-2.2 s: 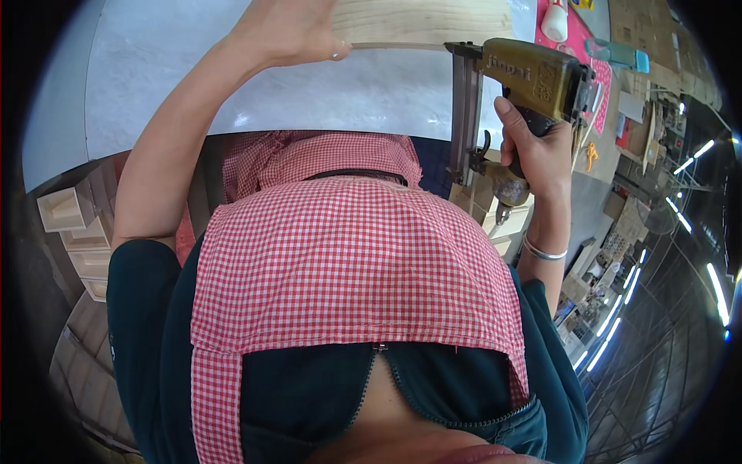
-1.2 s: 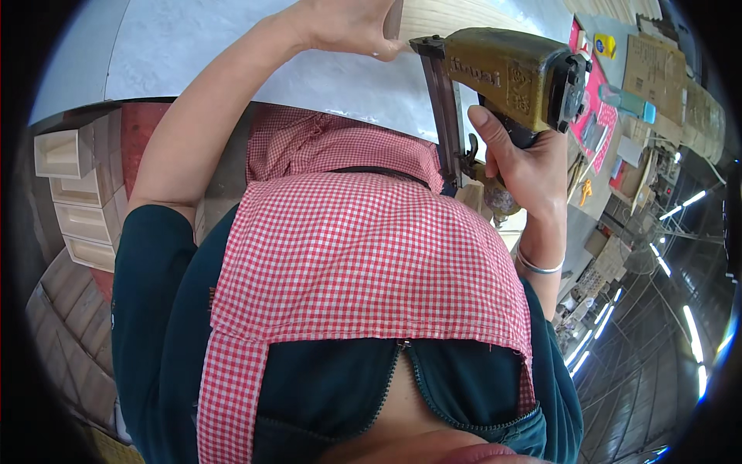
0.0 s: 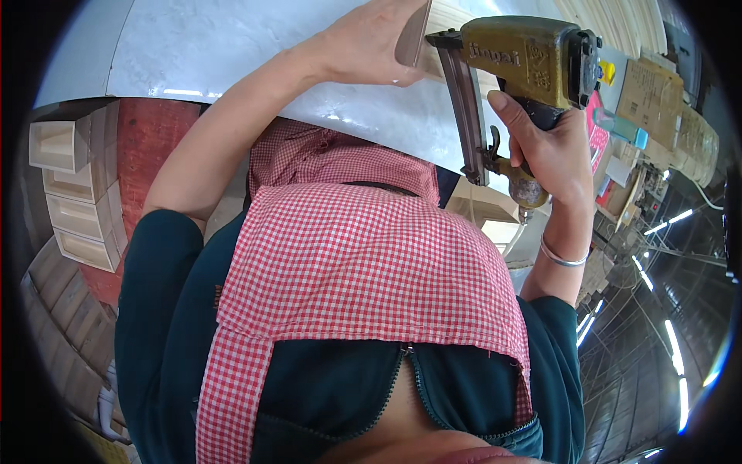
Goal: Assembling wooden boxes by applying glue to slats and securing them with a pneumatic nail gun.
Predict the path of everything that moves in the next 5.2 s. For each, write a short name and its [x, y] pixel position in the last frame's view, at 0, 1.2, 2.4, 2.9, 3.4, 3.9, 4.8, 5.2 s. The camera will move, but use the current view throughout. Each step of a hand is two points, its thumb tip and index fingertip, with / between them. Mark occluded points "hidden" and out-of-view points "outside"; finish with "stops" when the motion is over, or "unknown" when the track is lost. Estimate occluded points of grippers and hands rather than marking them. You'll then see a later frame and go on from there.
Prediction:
pneumatic nail gun: [517, 84] [543, 27] [603, 103] [610, 131] [557, 172] [556, 170] [555, 200] [555, 200]
rectangular wooden box: [464, 41] [467, 50] [472, 59] [479, 62] outside [265, 5] [82, 215] [80, 224]
left hand: [422, 81]/outside [429, 62]/outside [452, 78]/[470, 54] [452, 75]/[479, 44] outside [242, 28]/outside [72, 195]/[68, 195] [76, 204]/[76, 194]
right hand: [492, 101]/[501, 100] [511, 42]/[527, 73] [555, 84]/[558, 106] [574, 114]/[571, 131] [537, 174]/[550, 173] [548, 167]/[557, 172] [518, 96]/[534, 92] [495, 95]/[514, 86]

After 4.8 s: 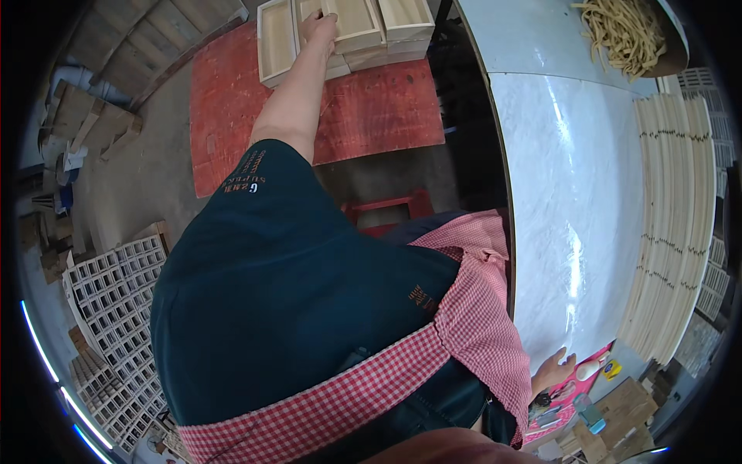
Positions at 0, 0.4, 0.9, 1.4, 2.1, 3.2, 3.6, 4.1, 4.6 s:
bundle of grooved wooden slats: hidden hidden hidden [688, 249] [680, 240] [563, 194] [456, 200] [463, 206] [472, 211]
small pinkish rag: [566, 391] [566, 391] [566, 391] [566, 391] [566, 391] [566, 391] [565, 385] [597, 328] [610, 311]
left hand: [334, 16]/[327, 10] [313, 20]/[318, 18] [277, 12]/[285, 17] [431, 21]/[424, 26] [470, 54]/[467, 47] [615, 183]/[606, 177] [524, 170]/[513, 165] [524, 181]/[508, 173] [527, 196]/[513, 190]
right hand: [566, 350]/[573, 355] [558, 338]/[569, 342] [562, 386]/[565, 391] [641, 368]/[632, 372] [650, 357]/[639, 356] [580, 367]/[574, 360] [573, 377]/[576, 378] [585, 330]/[592, 321] [598, 313]/[602, 303]

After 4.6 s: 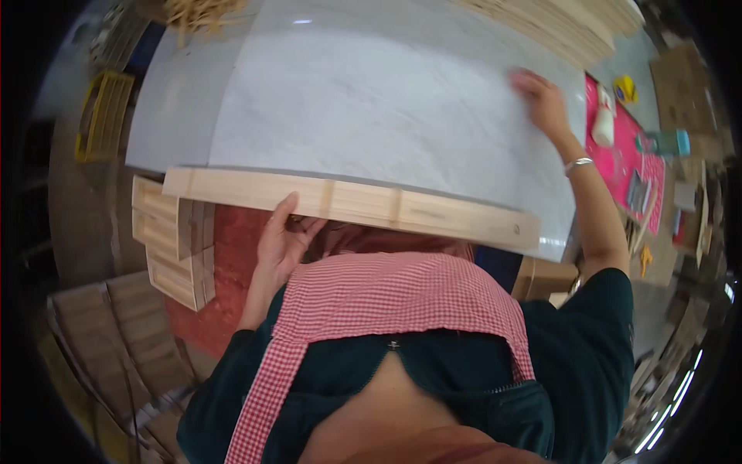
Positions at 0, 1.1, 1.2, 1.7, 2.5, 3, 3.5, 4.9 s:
bundle of grooved wooden slats: [348, 203] [377, 176] [378, 170] [402, 126] [449, 83] [449, 89] [451, 107] [434, 136]
small pinkish rag: [522, 81] [603, 117] [620, 144] [620, 163] stops
left hand: [294, 198]/[300, 194] [305, 165]/[314, 164] [309, 161]/[318, 161] [340, 115]/[349, 118] [319, 81]/[325, 51] [318, 94]/[323, 62] [322, 130]/[325, 90] [313, 177]/[310, 149]
right hand: [521, 97]/[508, 86] [597, 133]/[593, 123] [611, 140]/[617, 136] [494, 178]/[502, 148] [532, 136]/[534, 109] [536, 149]/[542, 124] [540, 185]/[547, 158] [534, 233]/[549, 221]

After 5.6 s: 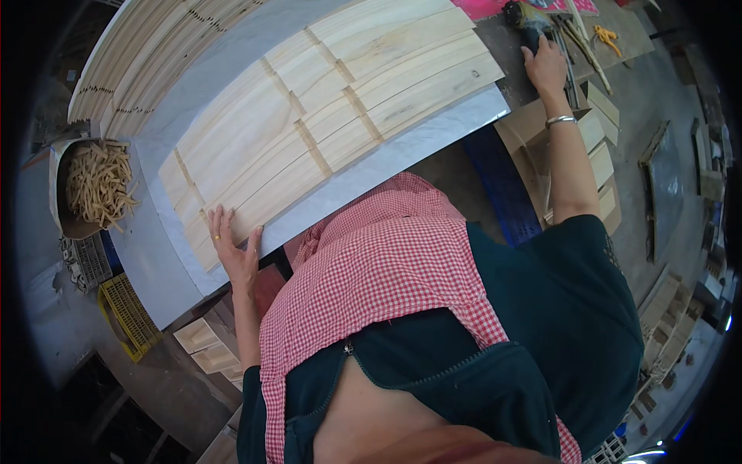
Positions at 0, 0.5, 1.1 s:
left hand: [256, 230]/[232, 210] [214, 244]/[194, 248] [193, 227]/[180, 232]
right hand: [526, 50]/[535, 41] [490, 56]/[490, 52] [479, 28]/[480, 28]

